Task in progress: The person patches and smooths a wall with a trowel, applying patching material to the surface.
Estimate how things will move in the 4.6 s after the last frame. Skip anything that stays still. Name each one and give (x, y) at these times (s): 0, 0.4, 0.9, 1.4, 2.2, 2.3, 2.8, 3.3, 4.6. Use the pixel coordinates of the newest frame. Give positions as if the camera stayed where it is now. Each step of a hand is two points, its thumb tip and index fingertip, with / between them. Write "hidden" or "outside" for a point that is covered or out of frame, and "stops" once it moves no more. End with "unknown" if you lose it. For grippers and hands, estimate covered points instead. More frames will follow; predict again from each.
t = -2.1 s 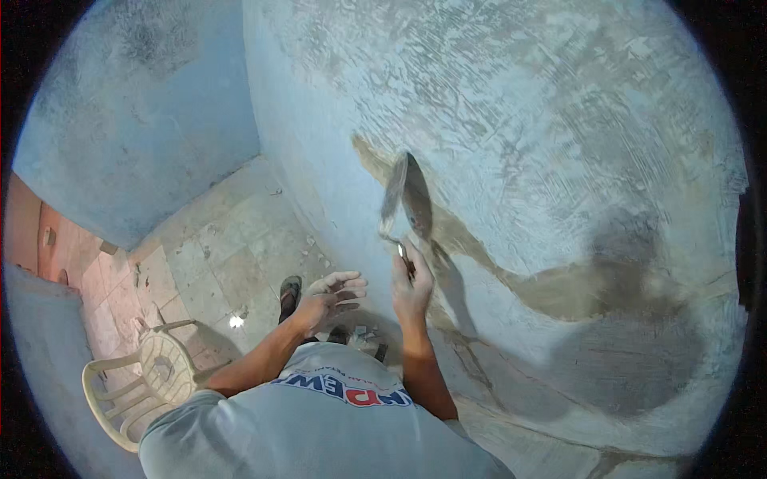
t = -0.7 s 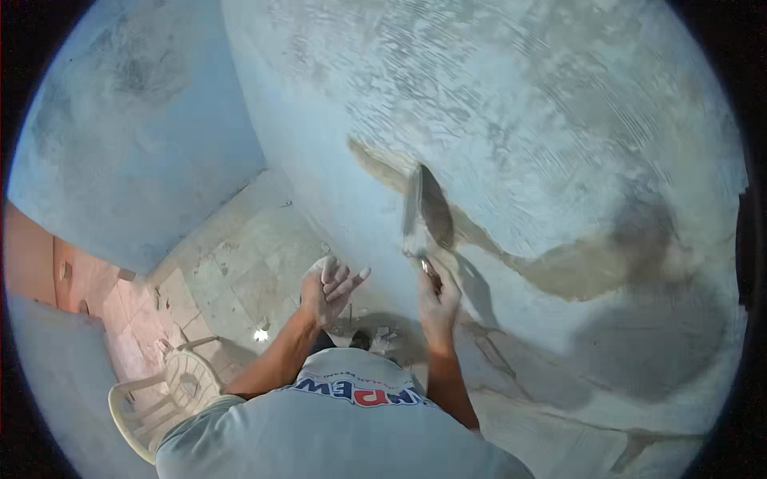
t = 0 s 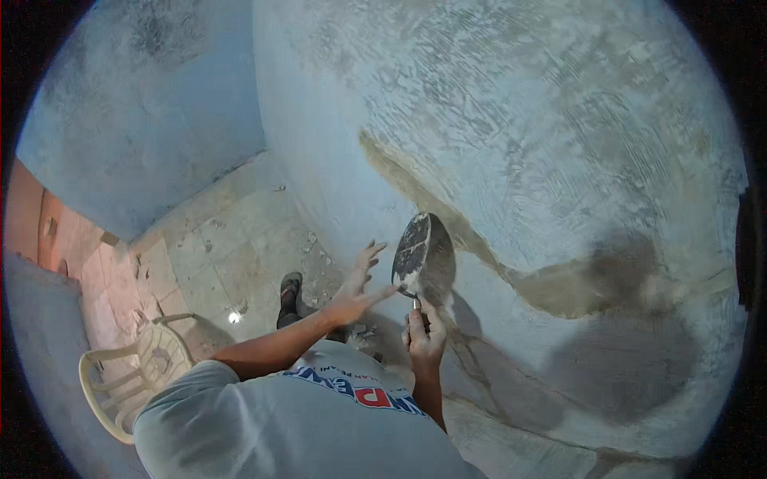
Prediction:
metal trowel with oval blade: (411, 263) (416, 236) (411, 215) (421, 232) (414, 220) (417, 226) (403, 206) (422, 227) (389, 201)
left hand: (391, 287)/(384, 246) (427, 243)/(415, 195) (408, 224)/(415, 176) (414, 236)/(419, 189) (414, 228)/(411, 184) (415, 229)/(413, 185) (403, 211)/(398, 168) (418, 230)/(415, 184) (391, 210)/(393, 164)
right hand: (414, 308)/(414, 296) (424, 288)/(429, 267) (420, 267)/(422, 252) (425, 276)/(426, 261) (424, 269)/(427, 255) (424, 271)/(427, 257) (419, 255)/(420, 243) (430, 275)/(433, 261) (406, 251)/(409, 236)

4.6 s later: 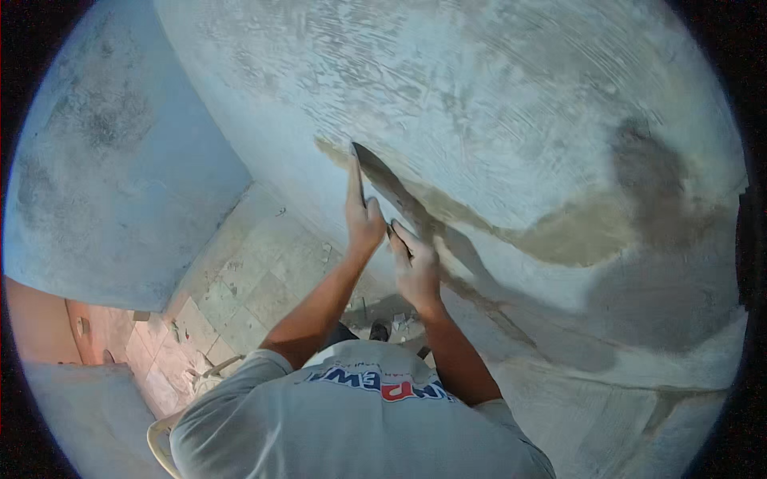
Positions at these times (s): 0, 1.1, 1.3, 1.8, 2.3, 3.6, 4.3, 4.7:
metal trowel with oval blade: (366, 198) (377, 189) (398, 198) (425, 256) (407, 272) (371, 185) (383, 197) (369, 192)
left hand: (371, 205)/(357, 160) (388, 204)/(369, 158) (389, 213)/(382, 161) (425, 262)/(405, 219) (422, 286)/(393, 234) (379, 203)/(352, 159) (387, 212)/(362, 165) (378, 203)/(349, 158)
right hand: (398, 241)/(398, 225) (405, 244)/(405, 229) (410, 250)/(412, 234) (440, 304)/(442, 289) (425, 321)/(430, 303) (395, 226)/(394, 212) (401, 238)/(402, 224) (390, 232)/(392, 219)

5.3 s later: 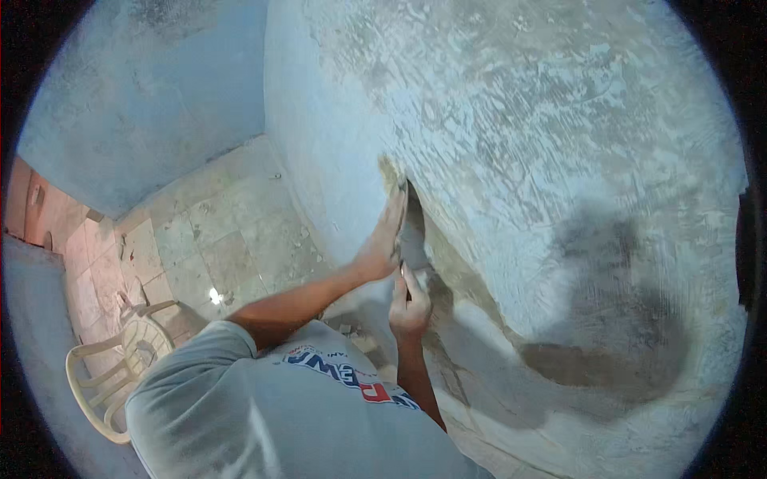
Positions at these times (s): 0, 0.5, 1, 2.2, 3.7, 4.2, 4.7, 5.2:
metal trowel with oval blade: (400, 230) (395, 218) (390, 206) (412, 249) (403, 238) (395, 234) (412, 247) (409, 225)
left hand: (396, 244)/(402, 193) (391, 232)/(397, 179) (384, 220)/(387, 169) (401, 260)/(413, 206) (393, 252)/(403, 199) (390, 247)/(398, 194) (408, 256)/(418, 204) (407, 244)/(414, 191)
right hand: (400, 277)/(403, 263) (397, 263)/(401, 246) (394, 255)/(399, 239) (408, 294)/(411, 280) (402, 286)/(407, 269) (400, 282)/(407, 263) (413, 292)/(418, 274) (410, 282)/(416, 265)

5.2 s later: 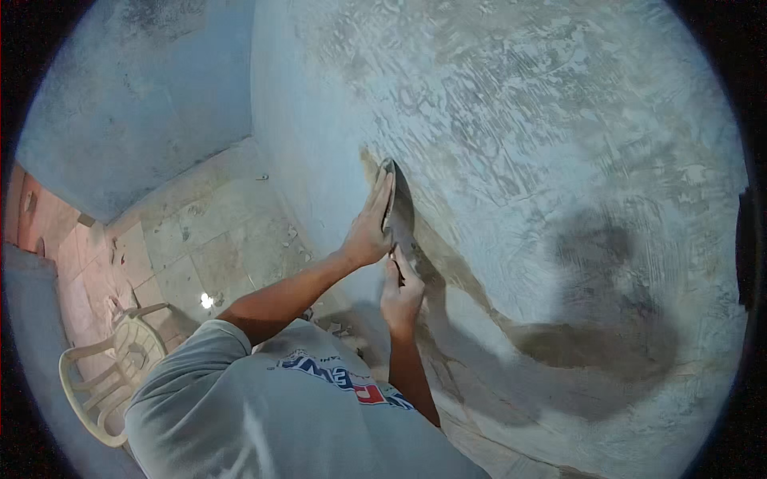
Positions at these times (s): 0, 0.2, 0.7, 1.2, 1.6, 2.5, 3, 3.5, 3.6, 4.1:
metal trowel with oval blade: (387, 212) (400, 236) (385, 217) (401, 244) (405, 246) (402, 233) (401, 227) (428, 258) (427, 253) (414, 236)
left hand: (387, 231)/(390, 177) (394, 247)/(400, 192) (383, 234)/(388, 179) (391, 257)/(405, 202) (398, 260)/(407, 204) (402, 250)/(414, 198) (407, 242)/(412, 189) (420, 269)/(434, 218) (418, 267)/(432, 215) (424, 258)/(426, 203)
right hand: (391, 267)/(396, 251) (397, 286)/(403, 270) (394, 270)/(399, 253) (401, 293)/(408, 276) (402, 295)/(411, 276) (401, 288)/(405, 274) (408, 284)/(412, 267) (422, 307)/(427, 292) (420, 306)/(425, 292) (421, 297)/(428, 281)

